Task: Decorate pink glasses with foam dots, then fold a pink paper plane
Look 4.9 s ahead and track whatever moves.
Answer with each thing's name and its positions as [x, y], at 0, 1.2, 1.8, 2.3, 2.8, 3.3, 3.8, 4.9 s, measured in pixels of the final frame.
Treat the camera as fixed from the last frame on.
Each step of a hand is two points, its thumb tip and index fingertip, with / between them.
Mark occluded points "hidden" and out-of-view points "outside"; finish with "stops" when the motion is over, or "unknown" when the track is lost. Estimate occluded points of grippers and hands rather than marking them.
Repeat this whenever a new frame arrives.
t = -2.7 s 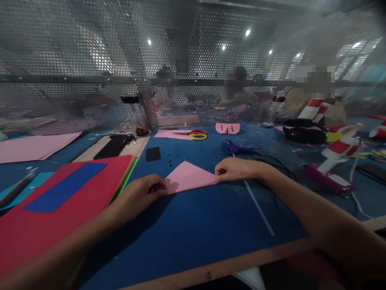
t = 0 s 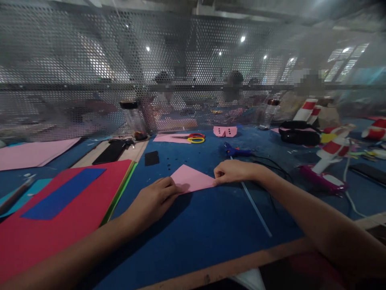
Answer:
left hand: [178, 193]/[187, 188] [177, 196]/[192, 188] [181, 199]/[193, 188] [182, 200]/[193, 190] [182, 200]/[191, 191] [181, 200]/[191, 191] [182, 200]/[193, 190] [182, 200]/[194, 190]
right hand: [214, 186]/[222, 184] [215, 185]/[223, 183] [216, 185]/[222, 182] [208, 180]/[206, 180] [196, 190]/[195, 189] [197, 189]/[195, 188] [205, 187]/[204, 187] [227, 182]/[224, 182]

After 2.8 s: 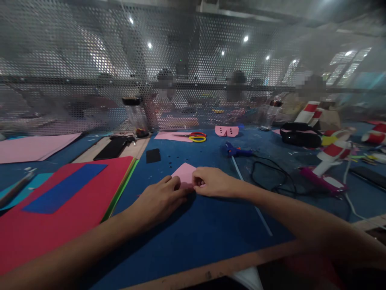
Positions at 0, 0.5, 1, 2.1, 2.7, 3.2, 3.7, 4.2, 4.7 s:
left hand: [183, 197]/[192, 189] [182, 198]/[192, 190] [183, 198]/[194, 188] [183, 198]/[196, 188] [183, 198]/[195, 188] [183, 197]/[194, 188] [183, 189]/[187, 189] stops
right hand: [198, 188]/[197, 187] [198, 187]/[196, 187] [206, 186]/[205, 186] [228, 181]/[225, 181] [234, 182]/[225, 182] [214, 177]/[210, 178] [199, 186]/[197, 186] stops

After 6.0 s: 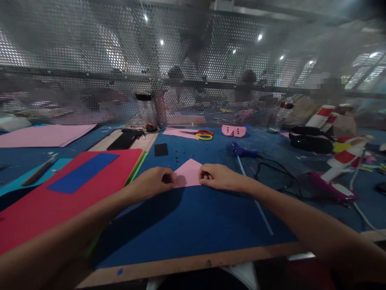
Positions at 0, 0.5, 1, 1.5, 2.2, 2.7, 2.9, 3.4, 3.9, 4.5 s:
left hand: [173, 185]/[172, 186] [167, 186]/[166, 187] [160, 187]/[159, 189] [154, 187]/[152, 189] [157, 182]/[157, 182] [178, 185]/[179, 188] [179, 184]/[179, 187] [179, 184]/[179, 187] [178, 183]/[175, 187] [177, 183]/[175, 186]

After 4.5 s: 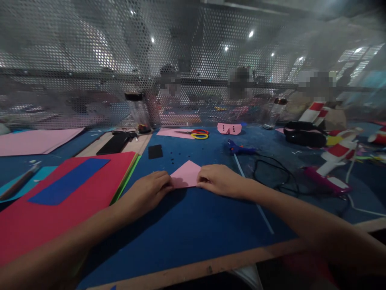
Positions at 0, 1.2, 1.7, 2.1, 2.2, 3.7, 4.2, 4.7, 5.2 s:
left hand: [174, 186]/[171, 189] [167, 184]/[162, 187] [165, 184]/[159, 187] [164, 185]/[158, 187] [164, 186]/[157, 187] [159, 187]/[154, 187] [158, 188]/[162, 189] [172, 186]/[174, 187] [168, 186]/[178, 188]
right hand: [199, 184]/[200, 185] [208, 183]/[209, 182] [211, 184]/[214, 181] [212, 183]/[217, 180] [212, 183]/[217, 179] [218, 185]/[224, 181] stops

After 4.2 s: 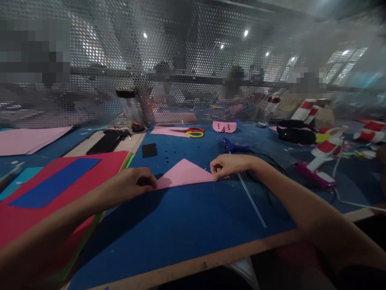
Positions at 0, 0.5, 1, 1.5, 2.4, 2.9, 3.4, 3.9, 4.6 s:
left hand: [152, 187]/[157, 188] [166, 185]/[169, 186] [163, 185]/[172, 187] [162, 186]/[176, 185] stops
right hand: [213, 183]/[218, 178] [214, 183]/[217, 178] [215, 181]/[218, 178] [211, 180]/[212, 176] [181, 183]/[182, 182] [194, 181]/[192, 181] [207, 180]/[205, 180] [219, 177]/[212, 179] [229, 177]/[213, 179]

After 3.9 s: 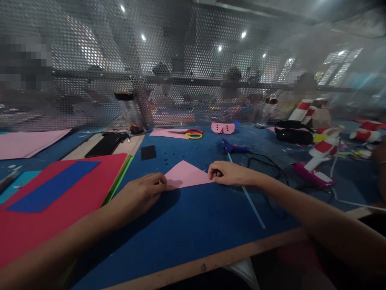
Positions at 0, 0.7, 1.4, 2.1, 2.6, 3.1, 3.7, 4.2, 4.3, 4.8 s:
left hand: [160, 189]/[176, 188] [159, 189]/[176, 188] [164, 189]/[175, 189] [174, 183]/[176, 185] [164, 187]/[166, 188] [154, 189]/[156, 190] [140, 192]/[141, 194] [163, 187]/[165, 189] [168, 188]/[170, 193] [169, 188]/[169, 191]
right hand: [218, 179]/[211, 181] [228, 178]/[212, 180] [192, 181]/[190, 183] [193, 182]/[189, 182] [192, 182]/[188, 182] [193, 183]/[189, 183] [193, 183]/[189, 183] [191, 182]/[189, 183] [191, 182]/[189, 183] [190, 185]/[193, 184]

